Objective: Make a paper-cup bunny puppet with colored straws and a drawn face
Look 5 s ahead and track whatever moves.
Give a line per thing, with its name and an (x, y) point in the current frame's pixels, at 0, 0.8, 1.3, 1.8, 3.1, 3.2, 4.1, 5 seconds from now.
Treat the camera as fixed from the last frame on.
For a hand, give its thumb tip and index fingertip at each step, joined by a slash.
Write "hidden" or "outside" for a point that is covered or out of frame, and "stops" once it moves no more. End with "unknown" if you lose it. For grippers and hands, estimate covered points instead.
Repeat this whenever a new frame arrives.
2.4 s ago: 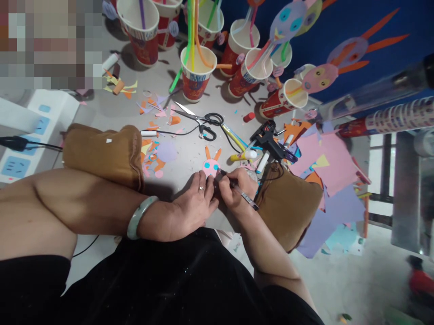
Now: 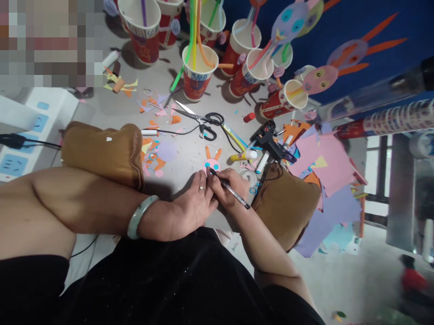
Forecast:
black pen with clear barrel: (229, 188) (230, 188) (241, 189) (240, 189) (240, 188) (239, 188) (231, 187) (229, 188)
right hand: (213, 176)/(214, 177) (214, 176)/(216, 177) (224, 175)/(227, 179) (225, 175)/(228, 179) (225, 175)/(227, 179) (224, 174)/(227, 179) (214, 176)/(216, 176) (213, 175)/(215, 176)

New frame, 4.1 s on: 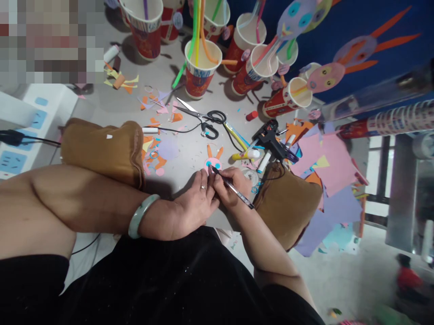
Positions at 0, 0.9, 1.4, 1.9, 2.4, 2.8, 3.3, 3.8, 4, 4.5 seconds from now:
black pen with clear barrel: (233, 187) (231, 187) (230, 187) (234, 187) (233, 187) (233, 188) (234, 188) (242, 189) stops
right hand: (215, 175)/(218, 175) (215, 174)/(217, 175) (214, 176)/(216, 177) (218, 174)/(219, 177) (216, 174)/(219, 176) (217, 174)/(220, 176) (217, 176)/(220, 177) (225, 174)/(228, 178) stops

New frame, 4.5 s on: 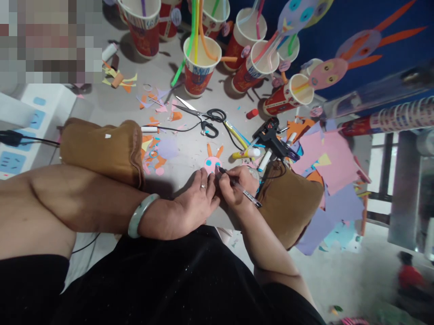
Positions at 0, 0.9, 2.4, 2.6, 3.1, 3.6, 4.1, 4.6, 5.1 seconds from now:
black pen with clear barrel: (239, 186) (243, 187) (242, 199) (238, 193) (233, 188) stops
right hand: (224, 172)/(226, 176) (227, 172)/(230, 177) (221, 184)/(224, 185) (220, 180)/(223, 180) (216, 174)/(217, 176) stops

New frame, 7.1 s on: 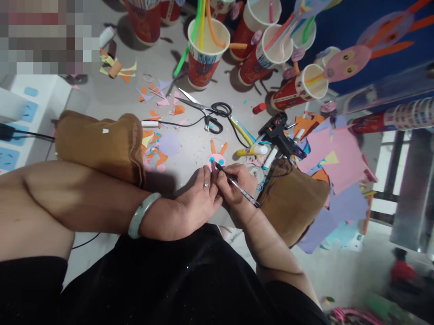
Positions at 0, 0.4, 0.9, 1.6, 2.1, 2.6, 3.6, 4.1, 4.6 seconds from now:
black pen with clear barrel: (237, 185) (237, 185) (239, 186) (250, 187) stops
right hand: (219, 171)/(223, 173) (219, 171)/(224, 172) (220, 172)/(224, 173) (232, 171)/(235, 175) stops

